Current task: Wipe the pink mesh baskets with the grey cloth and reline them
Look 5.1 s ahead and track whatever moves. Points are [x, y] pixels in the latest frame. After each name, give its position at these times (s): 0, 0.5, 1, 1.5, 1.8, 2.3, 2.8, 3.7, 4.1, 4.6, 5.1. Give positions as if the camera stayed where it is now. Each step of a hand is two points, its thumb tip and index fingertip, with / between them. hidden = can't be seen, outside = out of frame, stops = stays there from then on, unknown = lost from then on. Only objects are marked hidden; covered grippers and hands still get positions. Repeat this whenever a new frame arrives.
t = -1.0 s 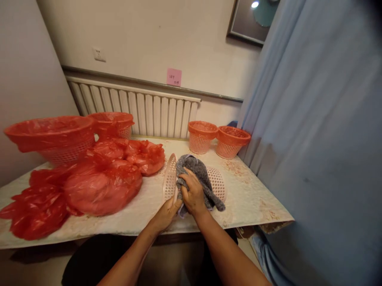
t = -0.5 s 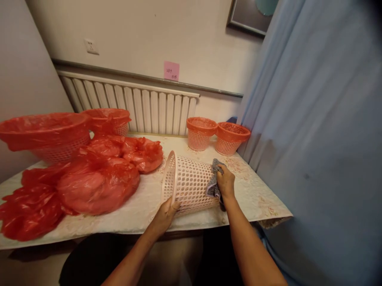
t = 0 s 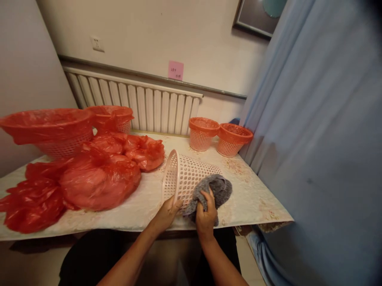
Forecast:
grey cloth: [211, 194] [192, 175] [187, 178] [192, 173] [195, 173] [221, 190] [221, 196] [196, 181] [206, 173] [222, 185] [187, 183]
left hand: [183, 198]/[188, 193] [182, 203]/[187, 202] [178, 202]/[183, 204] [182, 199]/[186, 197] [183, 188]/[187, 185] [181, 190]/[185, 186] [181, 191]/[185, 187] [180, 195]/[184, 191] [181, 194]/[184, 189] [181, 196]/[185, 195] [180, 209]/[186, 202]
right hand: [204, 202]/[203, 191] [186, 182]/[177, 172] [179, 193]/[170, 182] [184, 164]/[179, 157] [191, 171]/[183, 163] [223, 179]/[224, 172] [223, 191]/[226, 178] [192, 191]/[187, 176] [202, 178]/[200, 166] [218, 191]/[219, 180] [180, 200]/[171, 181]

